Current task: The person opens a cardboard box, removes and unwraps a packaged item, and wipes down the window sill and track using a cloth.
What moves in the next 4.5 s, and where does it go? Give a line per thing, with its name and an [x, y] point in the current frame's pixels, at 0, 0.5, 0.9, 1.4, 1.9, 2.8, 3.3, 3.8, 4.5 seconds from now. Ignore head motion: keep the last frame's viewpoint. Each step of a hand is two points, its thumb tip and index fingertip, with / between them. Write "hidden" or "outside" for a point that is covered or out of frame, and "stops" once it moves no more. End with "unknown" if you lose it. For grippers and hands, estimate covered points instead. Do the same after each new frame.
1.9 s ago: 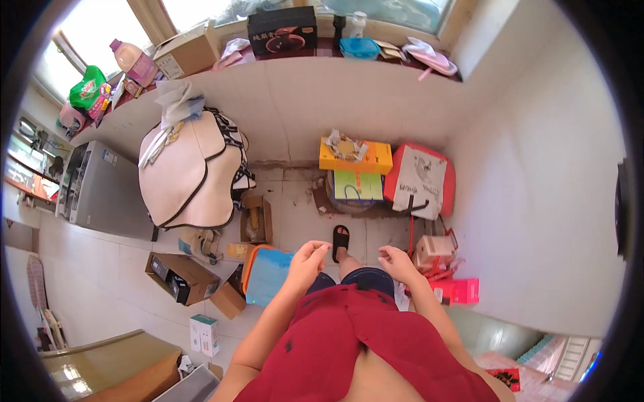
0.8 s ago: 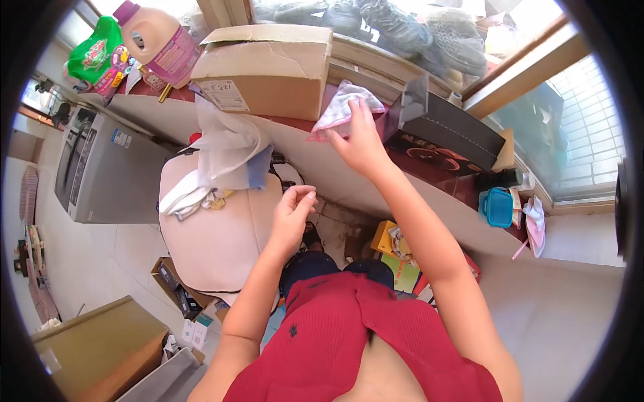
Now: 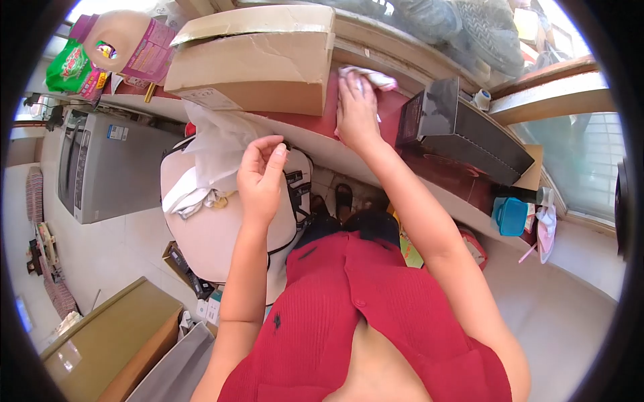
pink and white cloth: [366, 84] [357, 103] [371, 129] [398, 118] [413, 134] [406, 177] [397, 167] [409, 155] [278, 60]
brown cardboard box: [254, 62] [254, 62] [279, 64] [295, 82] [294, 91] [292, 115] [308, 100] [287, 91] [273, 100]
left hand: [283, 149]/[281, 140] [181, 75]/[178, 69] [197, 107]/[185, 100] [192, 101]/[178, 82] [215, 55]/[215, 49] [220, 103]/[212, 71] [246, 161]/[234, 73] [236, 143]/[237, 44] [269, 182]/[198, 115]
right hand: [343, 104]/[342, 76] [371, 97]/[360, 75] [365, 95]/[353, 79] [390, 70]/[382, 57] [380, 123]/[390, 105] [373, 162]/[385, 145] [378, 132]/[404, 83] [449, 127]/[453, 100] [280, 103]/[262, 73]

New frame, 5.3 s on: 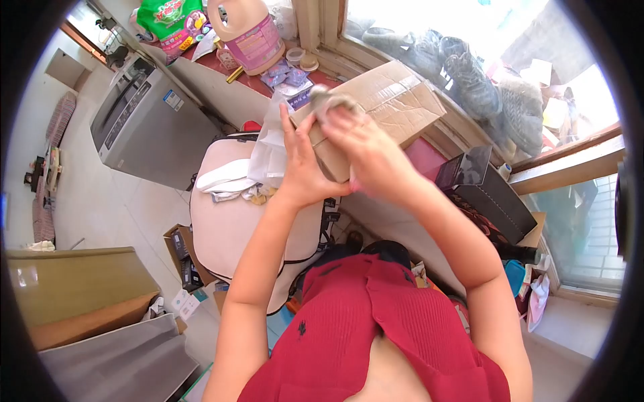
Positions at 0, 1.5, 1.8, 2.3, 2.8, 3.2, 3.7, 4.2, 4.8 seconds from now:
pink and white cloth: [335, 109] [273, 177] [264, 210] [391, 156] [372, 117] [333, 90] [387, 139] stops
brown cardboard box: [374, 116] [219, 198] [185, 227] [219, 198] [224, 204] stops
white mesh bag: [269, 146] [269, 146] [269, 146] [269, 146] [269, 146] [291, 139] [294, 155] [297, 189] [301, 169]
slim blue packet: [353, 84] [353, 84] [353, 84] [353, 84] [353, 84] [353, 84] [353, 84] [354, 92] [369, 140]
left hand: [352, 180]/[316, 113] [198, 279]/[208, 239] [178, 314]/[176, 272] [226, 233]/[193, 244] [230, 228]/[193, 236] [317, 167]/[307, 149] [292, 183]/[292, 180] [290, 210]/[292, 201] [359, 163]/[362, 159]
right hand: [354, 153]/[331, 120] [287, 223]/[266, 197] [289, 246]/[264, 233] [402, 175]/[399, 150] [364, 168]/[370, 137] [334, 134]/[323, 114] [364, 102]/[365, 100] [358, 94]/[365, 91] [376, 146]/[378, 142]

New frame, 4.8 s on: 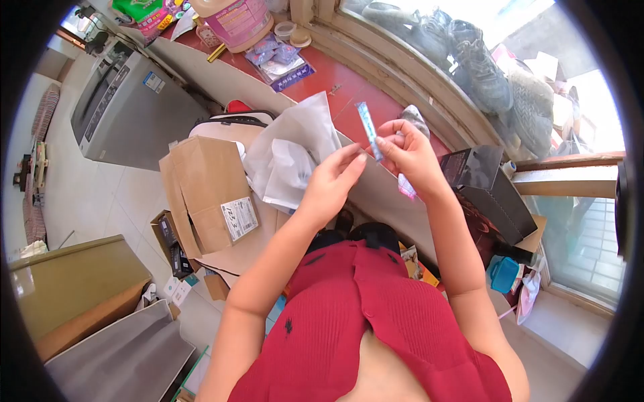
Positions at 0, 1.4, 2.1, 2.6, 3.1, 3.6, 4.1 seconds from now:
pink and white cloth: [412, 141] [422, 127] [400, 153] [388, 153] [395, 123] stops
slim blue packet: [369, 131] [389, 166] [345, 147] [313, 111] [343, 134] [400, 201] [418, 292]
left hand: [359, 159]/[361, 152] [384, 186]/[387, 183] [350, 155]/[355, 149] [315, 117]/[322, 111] [347, 142]/[349, 141] [394, 188]/[396, 187] [411, 291]/[411, 279]
right hand: [378, 140]/[380, 133] [436, 124]/[428, 120] [417, 151]/[409, 146] [403, 155]/[405, 150] [371, 172]/[376, 146] [420, 219]/[411, 220] [413, 303]/[411, 299]

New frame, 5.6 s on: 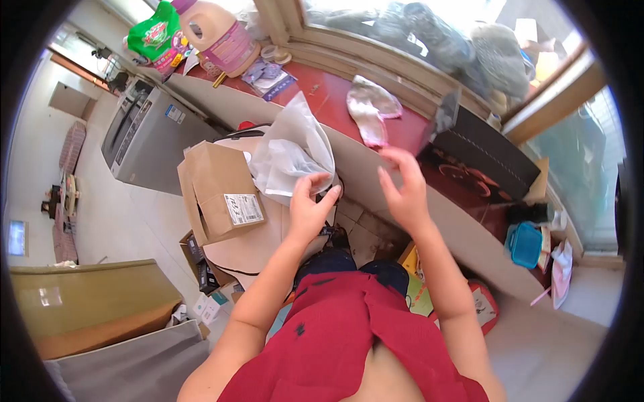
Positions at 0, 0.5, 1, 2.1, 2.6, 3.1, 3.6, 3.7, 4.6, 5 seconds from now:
pink and white cloth: [371, 109] [370, 93] [363, 87] [322, 76] [415, 103] [310, 54] [345, 57] [333, 55] [298, 45] [320, 44]
white mesh bag: [292, 153] [290, 157] [290, 166] [276, 169] [289, 147] [288, 151] [286, 158] [286, 165] [268, 190] [256, 187]
left hand: [340, 192]/[325, 175] [315, 187]/[312, 157] [297, 192]/[299, 178] [287, 207]/[283, 180] [310, 172]/[303, 161] [305, 176]/[299, 156] [300, 166]/[299, 146] [291, 173]/[294, 160] [273, 222]/[269, 192] [287, 203]/[279, 174]
right hand: [382, 172]/[385, 154] [349, 107]/[353, 87] [345, 100]/[349, 82] [317, 76]/[313, 67] [403, 85]/[406, 82] [316, 46]/[311, 38] [344, 61]/[345, 60] [330, 57]/[332, 57] [299, 44]/[297, 40] [306, 33]/[302, 34]

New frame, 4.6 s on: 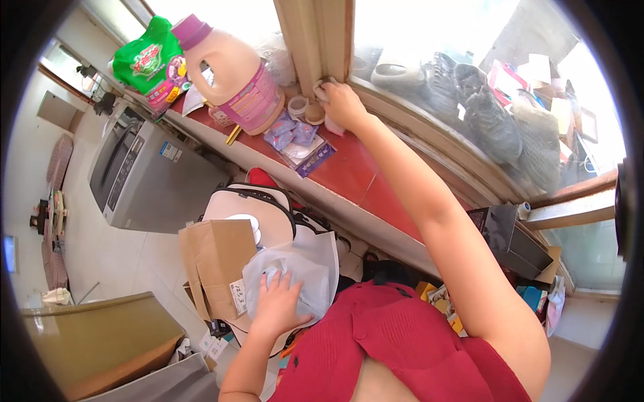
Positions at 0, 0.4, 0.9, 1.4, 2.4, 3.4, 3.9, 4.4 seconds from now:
pink and white cloth: [325, 98] [354, 101] [336, 107] [383, 109] [360, 142] [361, 96] [399, 137] [419, 148]
left hand: [307, 317]/[299, 284] [327, 307]/[316, 276] [329, 300]/[316, 272] [331, 290]/[318, 265] [353, 171]/[363, 148] [351, 237]/[360, 228] [355, 241]/[365, 231] [373, 243]/[381, 232]
right hand: [327, 98]/[324, 90] [340, 87]/[332, 85] [328, 100]/[322, 93] [372, 102]/[362, 105] [370, 150]/[364, 127] [359, 92]/[354, 87] [417, 143]/[415, 142] [437, 159]/[433, 156]

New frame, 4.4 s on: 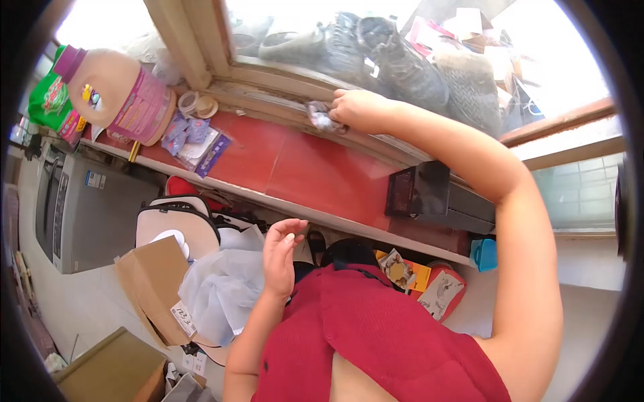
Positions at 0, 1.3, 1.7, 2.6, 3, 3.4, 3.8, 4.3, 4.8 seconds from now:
pink and white cloth: [325, 117] [486, 142] [488, 141] [526, 199] [526, 204] [502, 199] [491, 196] [504, 202] [491, 193]
black printed box: [439, 198] [456, 210] [448, 225] [457, 233] stops
small white plastic valve: [463, 164] [463, 164] [463, 164] [468, 166] [465, 165] [455, 165] [451, 167] [432, 166] [415, 174]
left hand: [286, 235]/[294, 221] [420, 207]/[440, 157] [425, 249]/[430, 197] [459, 177]/[467, 163] [464, 174]/[474, 154] [451, 170]/[455, 147] [446, 170]/[448, 145] [428, 170]/[426, 146] [412, 179]/[407, 156]
right hand: [349, 124]/[343, 122] [503, 151]/[495, 137] [504, 151]/[497, 136] [535, 209]/[531, 195] [533, 209]/[533, 201] [507, 199]/[506, 193] [499, 198]/[493, 190] [513, 201]/[509, 194] [502, 189]/[496, 183]

